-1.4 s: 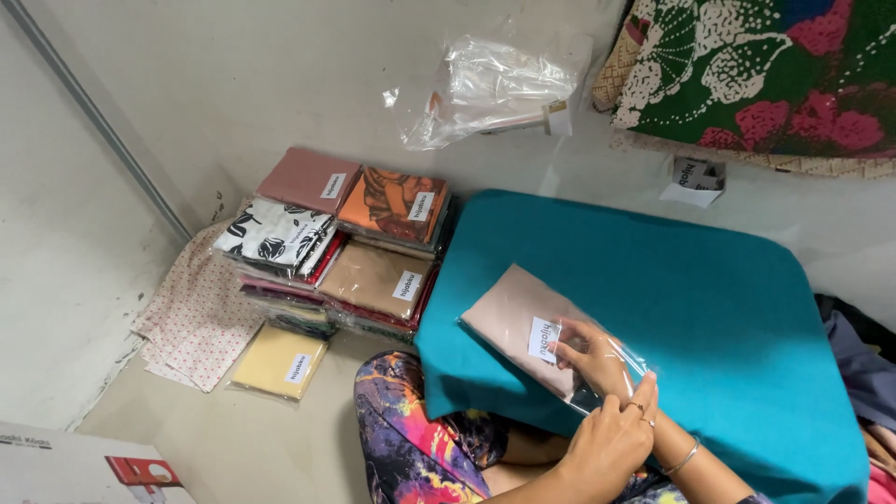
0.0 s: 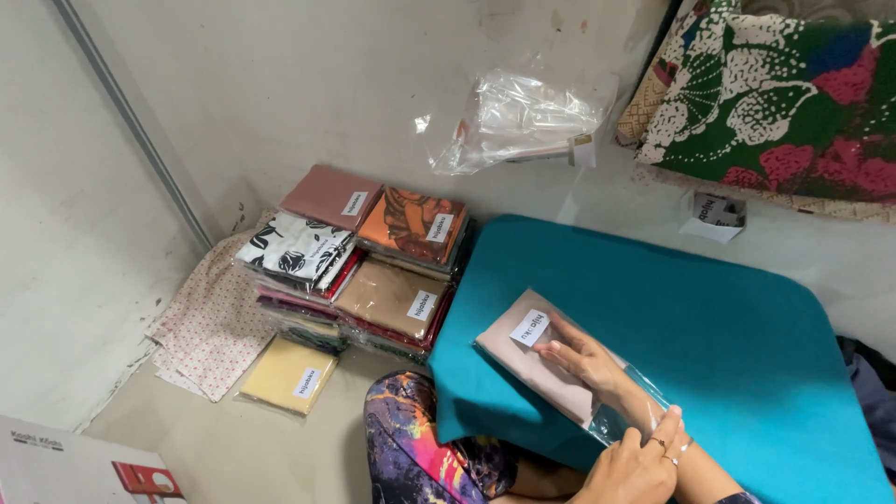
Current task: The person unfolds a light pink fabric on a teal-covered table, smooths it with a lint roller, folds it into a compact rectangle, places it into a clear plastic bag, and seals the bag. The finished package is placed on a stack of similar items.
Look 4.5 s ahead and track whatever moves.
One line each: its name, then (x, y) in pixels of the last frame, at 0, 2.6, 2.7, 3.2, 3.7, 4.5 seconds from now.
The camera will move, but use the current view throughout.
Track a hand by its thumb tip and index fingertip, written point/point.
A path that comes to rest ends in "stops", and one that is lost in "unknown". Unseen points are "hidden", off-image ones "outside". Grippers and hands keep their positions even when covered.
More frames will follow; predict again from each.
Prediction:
small white brand label card: (531, 328) (523, 317) (523, 316) (521, 320) (515, 315) (515, 312)
left hand: (667, 459)/(671, 433) (660, 452)/(683, 434) (655, 455)/(683, 425) (648, 477)/(679, 430) (529, 330)/(534, 308) (533, 338)/(528, 321)
right hand: (552, 348)/(550, 316) (540, 336)/(529, 313) (542, 329)/(531, 310) (545, 334)/(534, 315) (540, 333)/(532, 310) (540, 339)/(537, 309)

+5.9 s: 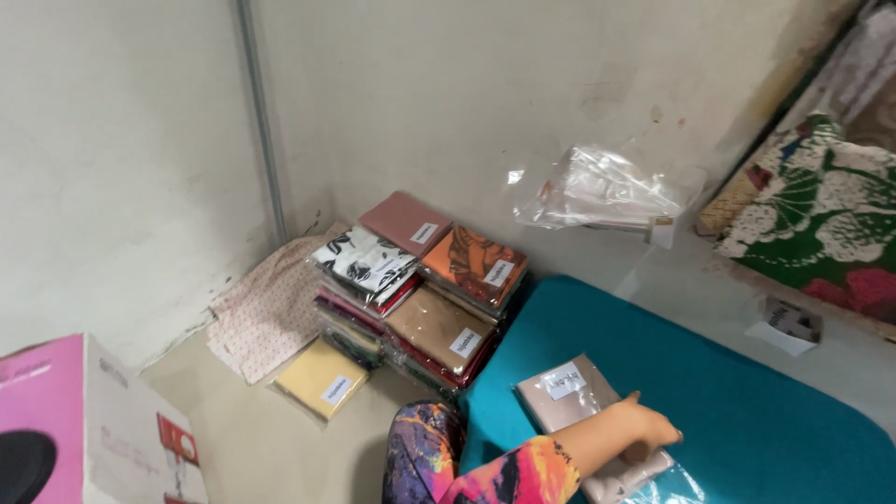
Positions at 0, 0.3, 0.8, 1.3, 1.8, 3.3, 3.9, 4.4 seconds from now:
light pink fabric in clear plastic bag: (595, 427) (634, 423) (705, 425) (723, 349) (645, 432) (638, 426) stops
small white brand label card: (563, 381) (586, 369) (645, 458) hidden hidden hidden hidden hidden
left hand: (631, 448)/(682, 435) (666, 428)/(691, 406) (671, 394)/(681, 372) (661, 338)/(677, 326) (591, 466)/(600, 464) (589, 423)/(587, 409) (625, 419)/(631, 393) (652, 421)/(630, 383)

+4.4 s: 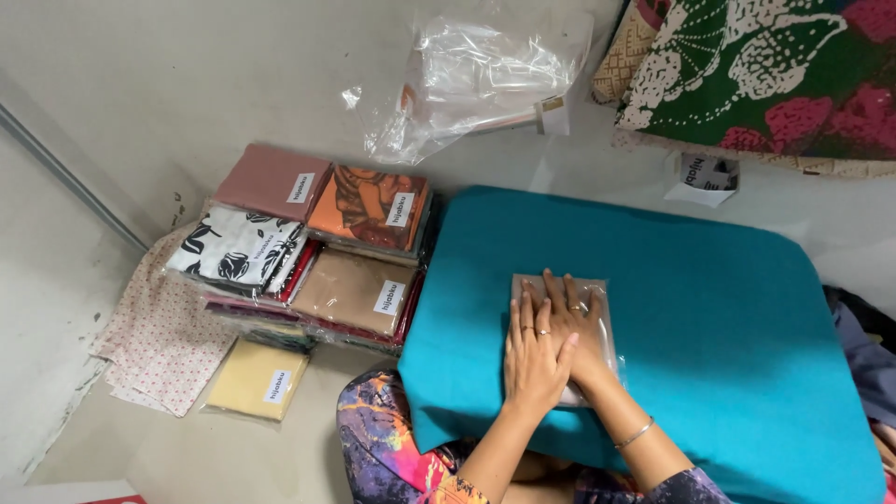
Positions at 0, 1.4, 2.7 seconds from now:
left hand: (576, 336)/(547, 303) (561, 316)/(551, 283) (529, 353)/(537, 324)
right hand: (534, 334)/(524, 290) (559, 299)/(557, 269) (628, 344)/(625, 314)

